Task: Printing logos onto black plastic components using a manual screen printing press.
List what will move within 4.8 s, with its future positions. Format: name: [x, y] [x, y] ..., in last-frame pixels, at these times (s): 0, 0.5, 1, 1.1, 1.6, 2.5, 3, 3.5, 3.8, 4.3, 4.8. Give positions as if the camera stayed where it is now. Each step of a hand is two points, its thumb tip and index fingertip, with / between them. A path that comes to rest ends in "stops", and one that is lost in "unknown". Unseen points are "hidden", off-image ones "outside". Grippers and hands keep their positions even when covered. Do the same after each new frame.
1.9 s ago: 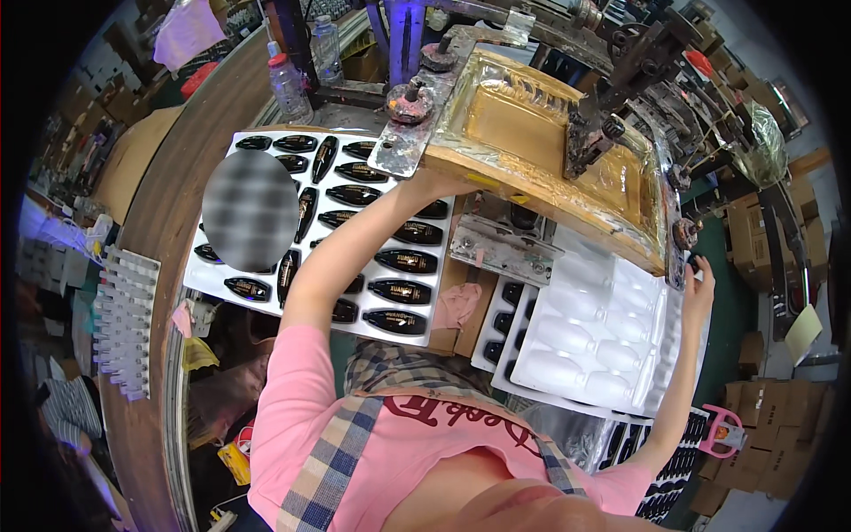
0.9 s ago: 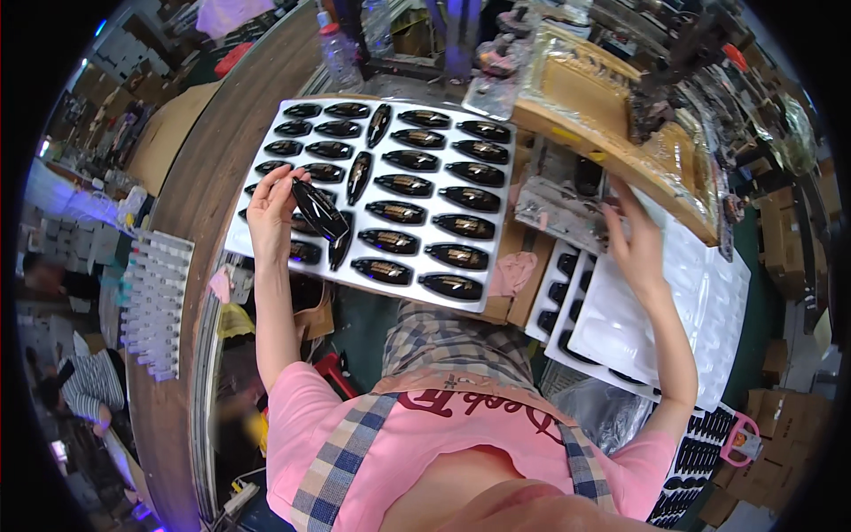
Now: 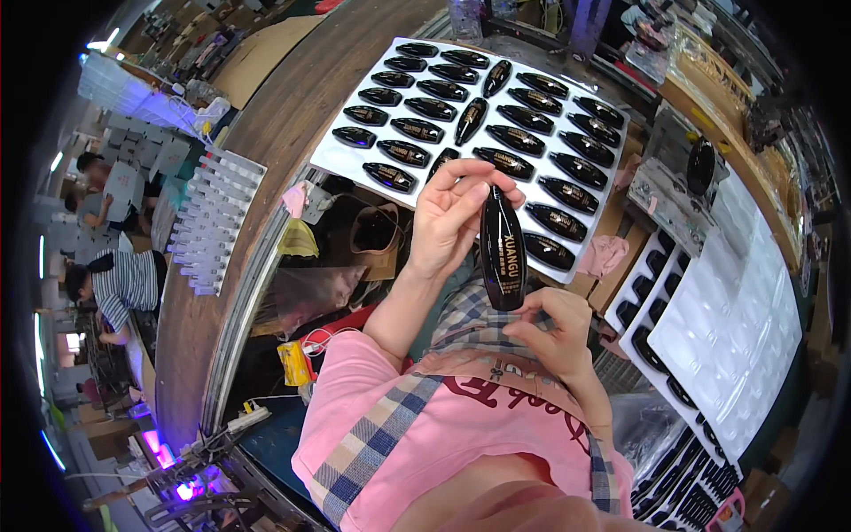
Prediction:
white tray of printed black bottles: [476, 144] [476, 144] [476, 144] [476, 144] [476, 144] [474, 141] [474, 143] [477, 142] [474, 142] [459, 138] [367, 136]
glossy black bottle: [503, 250] [506, 262] [498, 248] [497, 243] [337, 155] [358, 161] [358, 161] [364, 158] [362, 156] [354, 153] [287, 187]
left hand: [480, 186]/[486, 164] [472, 198]/[490, 184] [458, 193]/[471, 183] [458, 188]/[470, 179] [308, 145]/[309, 139] [336, 123]/[336, 117] [351, 114]/[355, 107] [329, 149]/[340, 150] [337, 158]/[348, 154] [341, 159]/[347, 150] [277, 198]/[280, 190]
right hand: [503, 326]/[524, 310] [500, 320]/[524, 310] [496, 297]/[517, 283] [496, 291]/[516, 277] [569, 305]/[561, 309] [587, 297]/[585, 289] [583, 293]/[574, 284] [584, 280]/[585, 271] [578, 281]/[585, 268] [571, 268]/[577, 255] [497, 193]/[493, 183]

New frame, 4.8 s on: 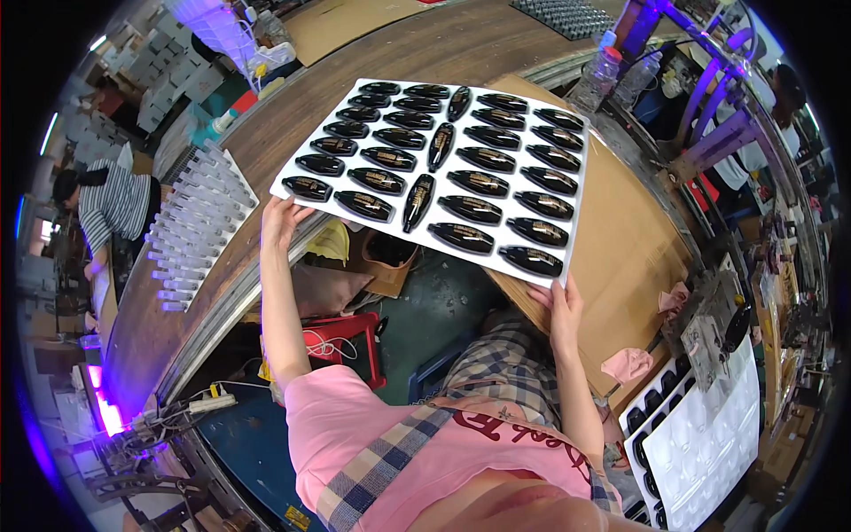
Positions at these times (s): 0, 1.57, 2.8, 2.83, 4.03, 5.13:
white tray of printed black bottles: [436, 166] [356, 101] [242, 228] stops
white molded plastic tray: [701, 439] [701, 439] [701, 439] [701, 439] [708, 495] [728, 445]
glossy black bottle: [307, 188] [322, 175] hidden hidden hidden hidden
left hand: [291, 197]/[295, 186] [317, 185]/[312, 174] [295, 207]/[305, 201] [300, 210]/[312, 204] [674, 459]/[701, 430] [524, 415]/[388, 447]
right hand: [558, 279]/[554, 262] [473, 175]/[460, 173] [566, 384]/[556, 366] [572, 390]/[563, 372] [644, 498]/[645, 489] [572, 472]/[566, 462]

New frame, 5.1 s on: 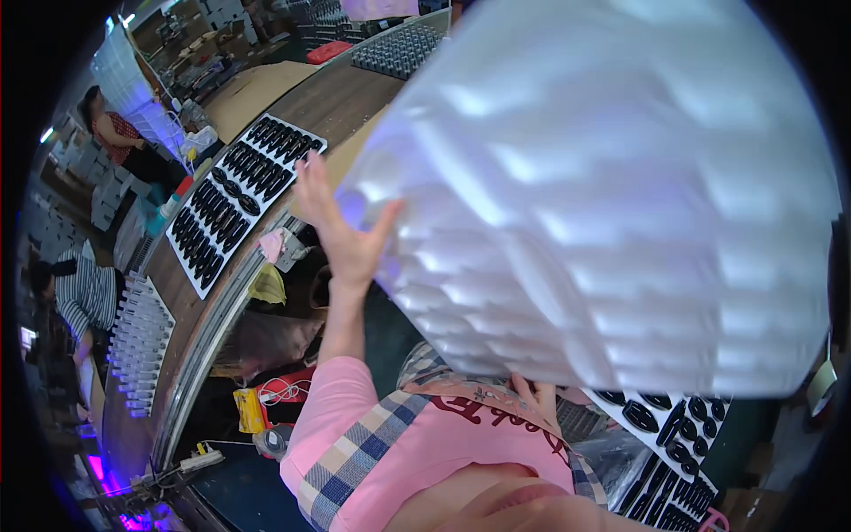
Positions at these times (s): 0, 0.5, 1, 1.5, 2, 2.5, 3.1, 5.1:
white molded plastic tray: [598, 213] [360, 192] [400, 218] [430, 213] stops
glossy black bottle: hidden [597, 368] [597, 368] [597, 368] [597, 368] [593, 366] [676, 317] [611, 224]
glossy black bottle: hidden [606, 344] [606, 344] [606, 344] [606, 344] [606, 344] [606, 344] [668, 272]
left hand: [394, 200]/[320, 157] [277, 260]/[278, 258] [348, 276]/[341, 272] [403, 251]/[400, 237] [493, 270]/[509, 234] [504, 254]/[509, 220] [558, 193]/[564, 177] [602, 162]/[607, 154]
right hand: [519, 375]/[512, 374] [502, 307]/[500, 286] [610, 299]/[633, 257] [636, 289]/[654, 260] [626, 347]/[631, 337] [596, 384]/[609, 362] [663, 330]/[682, 303] [656, 274]/[670, 256]

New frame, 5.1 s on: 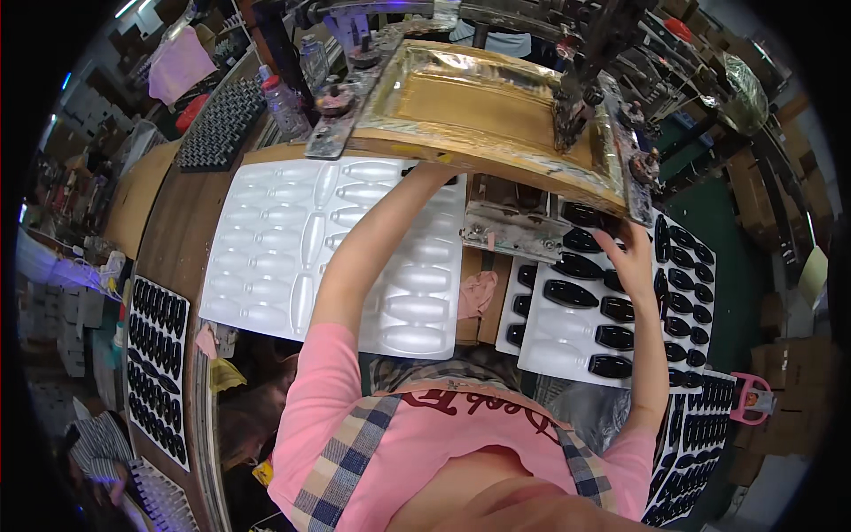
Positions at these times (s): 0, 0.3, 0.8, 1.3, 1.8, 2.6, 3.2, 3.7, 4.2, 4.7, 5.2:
glossy black bottle: [527, 197] [434, 133] [432, 194] stops
glossy black bottle: [616, 229] [539, 198] [504, 185] [468, 173] [432, 163] [426, 219] stops
glossy black bottle: [570, 294] [570, 294] [568, 294] [618, 248] [548, 203] [533, 195] [522, 189] [419, 221] [422, 243] stops
glossy black bottle: [577, 267] [577, 267] [577, 267] [577, 267] [577, 267] [585, 261] [587, 207] [564, 201] [542, 194] [520, 189] [401, 195]
glossy black bottle: [581, 242] [581, 242] [581, 242] [581, 242] [581, 242] [581, 242] [581, 242] [581, 242] [593, 227] [613, 219] [551, 194]
glossy black bottle: [584, 215] [584, 215] [584, 215] [584, 215] [584, 215] [584, 215] [584, 215] [584, 215] [584, 215] [584, 215] [600, 220]
left hand: [491, 126]/[494, 113] [414, 117]/[420, 111] [403, 186]/[403, 184] [470, 141]/[473, 130] [404, 142]/[407, 139] [403, 202]/[390, 211] [495, 121]/[496, 117] [385, 206]/[386, 212] [393, 228]/[388, 229] [489, 145]/[487, 133] [371, 172]/[374, 172]
right hand: [600, 239]/[613, 209] [526, 211]/[542, 180] [573, 299]/[582, 278] [610, 261]/[624, 225] [528, 209]/[544, 179] [582, 273]/[598, 252] [573, 206]/[583, 184] [570, 203]/[575, 190] [573, 246]/[582, 221] [591, 221]/[602, 194] [554, 193]/[566, 175]

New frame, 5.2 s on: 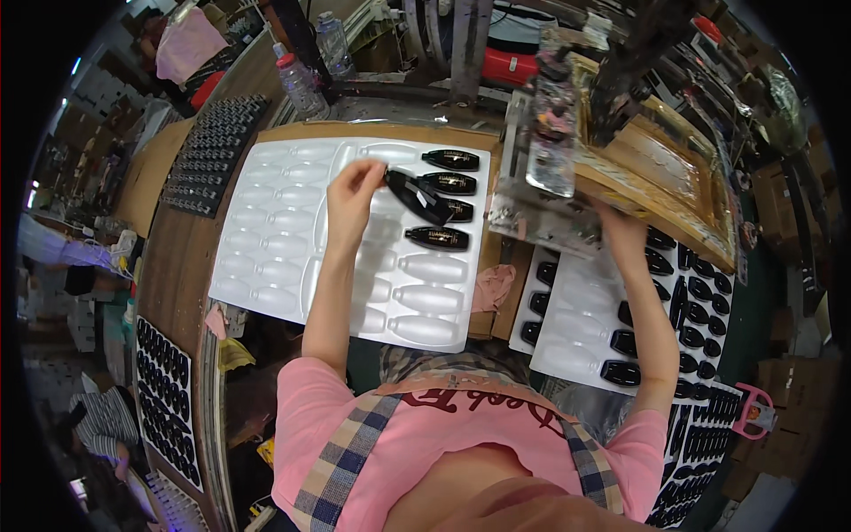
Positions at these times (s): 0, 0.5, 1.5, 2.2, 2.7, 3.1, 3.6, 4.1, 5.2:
glossy black bottle: [416, 196] [430, 263] [449, 228] stops
glossy black bottle: [631, 228] [648, 236] [655, 265] [608, 194] [554, 181] hidden hidden hidden [445, 257]
glossy black bottle: hidden hidden hidden hidden hidden [603, 220] [624, 222] [577, 195] hidden
left hand: [381, 168]/[385, 166] [400, 247]/[398, 252] outside/[567, 4] outside outside/[560, 14] [505, 228]/[519, 218] [498, 148]/[498, 131] [476, 98]/[480, 91] [402, 338]/[393, 275]
right hand: [591, 204]/[604, 181] [647, 246]/[661, 221] [643, 283]/[663, 254] [594, 194]/[606, 165] [572, 192]/[577, 171] [592, 229]/[606, 205] [613, 236]/[629, 207] [553, 194]/[570, 170] [623, 208]/[627, 189]

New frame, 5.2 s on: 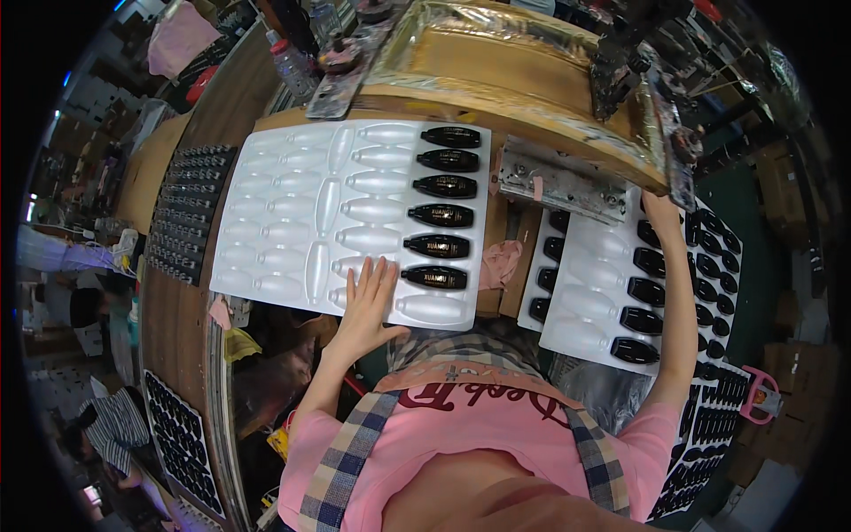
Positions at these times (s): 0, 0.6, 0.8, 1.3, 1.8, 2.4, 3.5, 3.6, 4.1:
glossy black bottle: hidden [554, 166] [554, 166] [495, 224] [434, 284] [436, 291] stops
glossy black bottle: hidden hidden hidden [580, 173] [566, 163] hidden [403, 110] [387, 117] [388, 122]
glossy black bottle: [636, 351] [636, 351] [636, 351] [636, 351] [636, 351] [632, 350] [570, 171] [570, 173] hidden
left hand: [406, 326]/[391, 264] [442, 231]/[439, 184] [505, 140]/[514, 116] [453, 85]/[453, 62] [395, 283]/[389, 265] [396, 291]/[393, 274] [367, 90]/[372, 91] [355, 102]/[358, 105] [362, 112]/[354, 113]
right hand: [641, 185]/[645, 164] [626, 177]/[631, 160] [633, 201]/[644, 188] [567, 181]/[582, 152] [608, 207]/[621, 176] [634, 365]/[646, 341] [553, 181]/[569, 148] [571, 190]/[584, 160] [637, 335]/[648, 310]

